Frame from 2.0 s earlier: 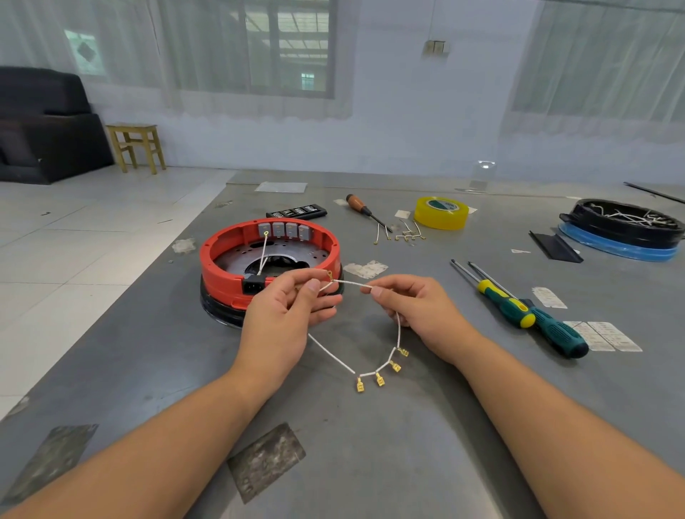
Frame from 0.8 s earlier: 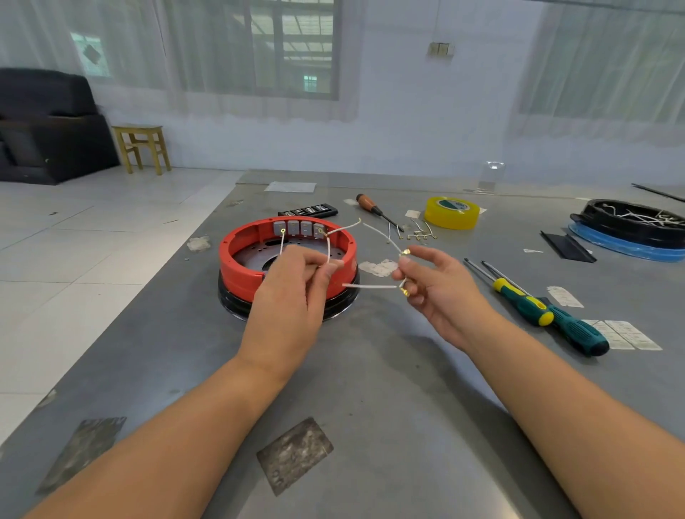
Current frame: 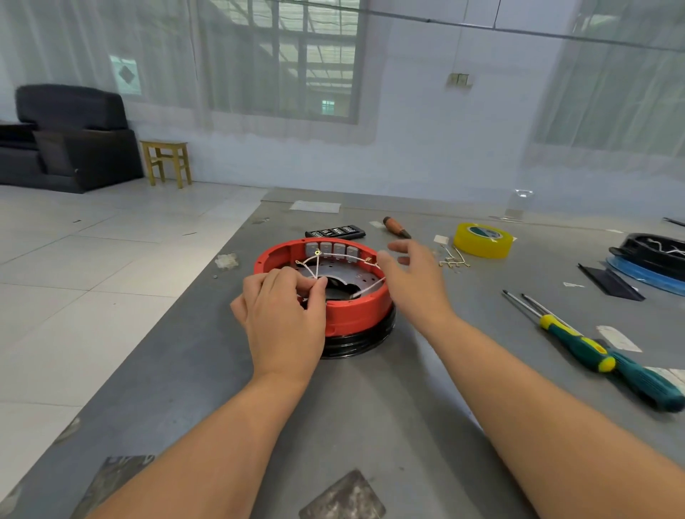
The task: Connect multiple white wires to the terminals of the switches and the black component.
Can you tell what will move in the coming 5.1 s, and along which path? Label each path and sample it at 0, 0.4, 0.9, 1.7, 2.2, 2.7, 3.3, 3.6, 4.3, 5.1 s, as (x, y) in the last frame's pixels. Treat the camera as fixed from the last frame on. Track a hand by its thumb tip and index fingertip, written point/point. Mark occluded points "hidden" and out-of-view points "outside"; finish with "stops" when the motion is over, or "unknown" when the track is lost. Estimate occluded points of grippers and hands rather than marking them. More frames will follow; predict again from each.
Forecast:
round red and black appliance housing: (325, 293) (323, 294) (321, 303) (377, 342) (376, 350) (375, 346) stops
white wire harness with gold terminals: (372, 268) (369, 271) (374, 286) (440, 313) (397, 341) (388, 344) (350, 298) (352, 307) (334, 320) (331, 323)
left hand: (320, 280)/(311, 296) (306, 275)/(301, 293) (286, 273)/(279, 289) (349, 287)/(340, 291) (342, 287)/(338, 288) (328, 289)/(329, 292) (329, 293)/(329, 297) (308, 299)/(323, 283) (300, 312)/(321, 299) (298, 312)/(318, 298)
right hand: (381, 251)/(387, 245) (368, 282)/(371, 270) (348, 348)/(357, 303) (423, 271)/(416, 272) (342, 287)/(341, 283) (343, 297)/(341, 297) (340, 298)/(339, 302) (341, 316)/(339, 321) (335, 324)/(332, 327) (331, 323)/(332, 326)

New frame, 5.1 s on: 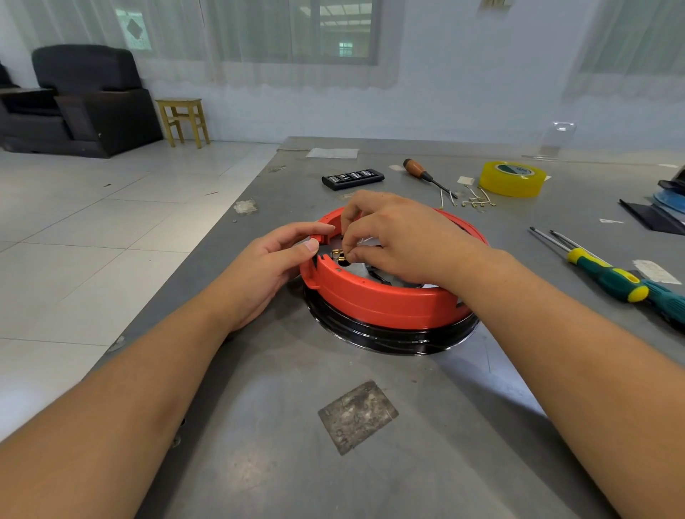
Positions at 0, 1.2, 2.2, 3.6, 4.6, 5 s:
left hand: (314, 245)/(333, 231) (315, 245)/(334, 231) (331, 239)/(334, 246) (337, 240)/(339, 248) (316, 261)/(328, 234) (315, 261)/(328, 234)
right hand: (346, 254)/(347, 257) (344, 253)/(346, 256) (352, 244)/(349, 240) (353, 242)/(349, 242) (349, 258)/(348, 259) (347, 257)/(348, 256)

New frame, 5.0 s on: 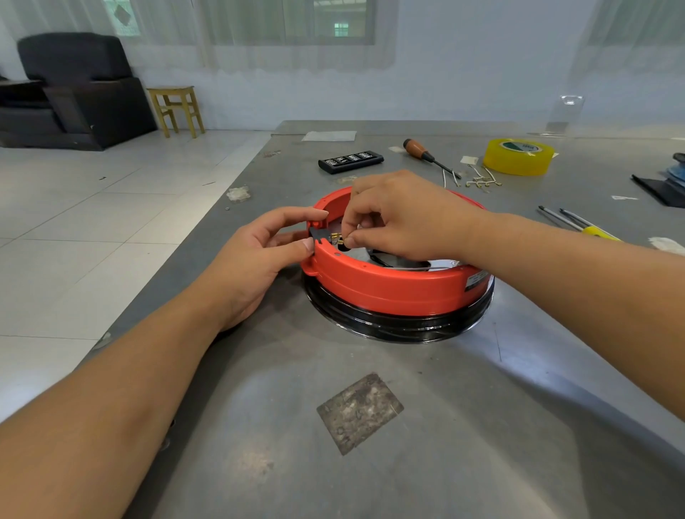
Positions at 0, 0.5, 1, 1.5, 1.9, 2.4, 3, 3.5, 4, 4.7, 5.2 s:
round red and black appliance housing: (398, 262) (398, 263) (399, 264) (401, 262) (401, 262) (400, 262) (400, 261) (402, 257) (407, 247) (369, 209) (383, 167)
white wire harness with gold terminals: (345, 238) (342, 240) (336, 240) (339, 234) (332, 241) (331, 241) (327, 241) (455, 204) stops
left hand: (312, 247)/(325, 217) (312, 247)/(324, 217) (312, 248)/(326, 219) (317, 245)/(327, 217) (316, 246)/(327, 217) (315, 247)/(327, 218) (314, 247)/(325, 221) (315, 230)/(335, 219) (353, 227)/(310, 229) (304, 215)/(297, 180) (323, 203)/(298, 205)
right hand: (345, 242)/(346, 241) (344, 240)/(346, 239) (337, 237)/(343, 237) (346, 242)/(342, 232) (344, 235)/(348, 230) (345, 234)/(351, 227) (343, 237)/(342, 230) (451, 189)/(440, 181) (481, 204)/(465, 201) (455, 193)/(443, 208) (445, 203)/(443, 202)

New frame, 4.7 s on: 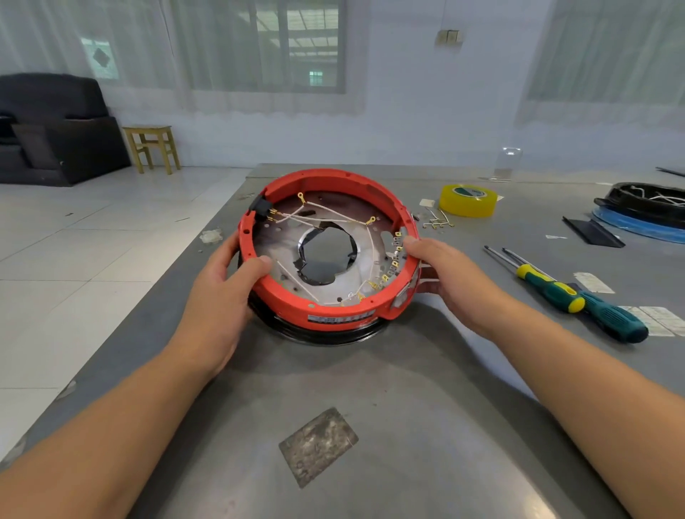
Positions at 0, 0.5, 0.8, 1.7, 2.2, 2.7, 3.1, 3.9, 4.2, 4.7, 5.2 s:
round red and black appliance housing: (329, 255) (341, 218) (332, 212) (341, 212) (356, 215) (339, 212) (342, 214) (339, 213) (340, 213) (345, 214) (346, 214)
white wire harness with gold terminals: (375, 262) (375, 262) (375, 262) (316, 267) (305, 268) (316, 255) (308, 261) (340, 261) (338, 267) (335, 271) (332, 272)
left hand: (269, 262)/(264, 229) (286, 252)/(266, 250) (306, 275)/(303, 265) (298, 270)/(281, 253) (323, 300)/(311, 270) (304, 260)/(277, 244) (330, 308)/(276, 236) (322, 299)/(278, 247) (321, 300)/(277, 245) (321, 300)/(288, 241) (316, 292)/(293, 235)
right hand: (402, 241)/(395, 252) (395, 249)/(395, 247) (369, 273)/(376, 251) (328, 270)/(332, 274) (310, 270)/(313, 276) (319, 259)/(319, 259) (308, 263)/(309, 265) (348, 257)/(343, 262) (349, 262)/(343, 270) (340, 258)/(338, 266) (339, 259)/(337, 269)

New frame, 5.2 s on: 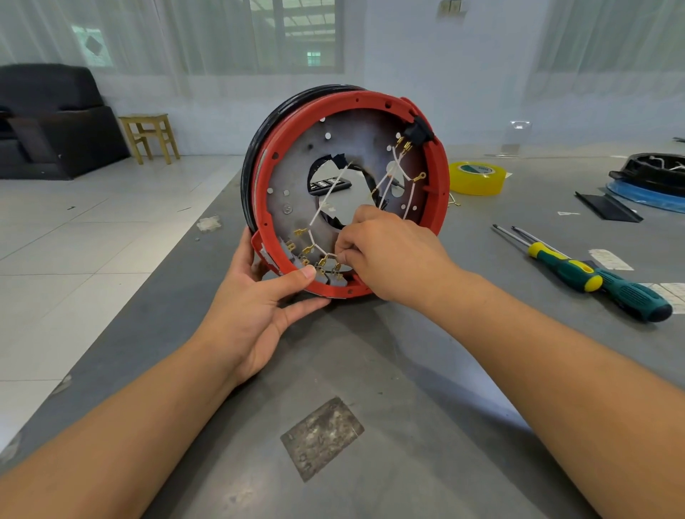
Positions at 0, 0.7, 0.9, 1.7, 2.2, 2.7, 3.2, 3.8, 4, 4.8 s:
left hand: (316, 277)/(290, 218) (314, 280)/(281, 219) (315, 280)/(284, 219) (319, 284)/(280, 215) (322, 284)/(275, 213) (320, 280)/(280, 213) (319, 275)/(279, 217) (322, 278)/(295, 225) stops
right hand: (340, 242)/(338, 252) (337, 242)/(332, 248) (337, 242)/(332, 249) (344, 244)/(337, 251) (339, 242)/(336, 255) (338, 246)/(334, 256) (326, 251)/(322, 251) (332, 245)/(332, 254) stops

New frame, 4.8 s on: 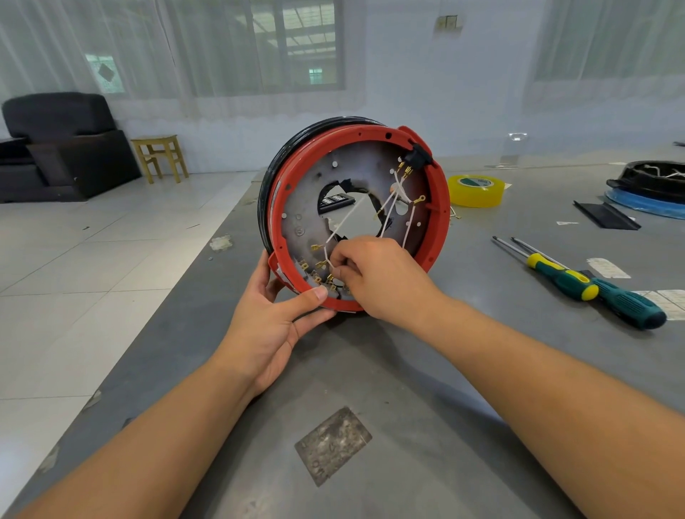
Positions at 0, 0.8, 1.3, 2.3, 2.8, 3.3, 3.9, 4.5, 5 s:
left hand: (328, 297)/(305, 246) (329, 298)/(305, 246) (332, 301)/(306, 247) (326, 296)/(304, 251) (326, 297)/(304, 251) (330, 296)/(299, 253) (322, 307)/(299, 265) (325, 303)/(295, 261) (303, 293)/(303, 261)
right hand: (339, 265)/(339, 273) (337, 264)/(340, 274) (333, 265)/(330, 271) (329, 257)/(331, 262) (331, 257)/(335, 266) (326, 258)/(330, 264) (323, 261)/(325, 264) (324, 260)/(324, 267) (317, 263)/(320, 267)

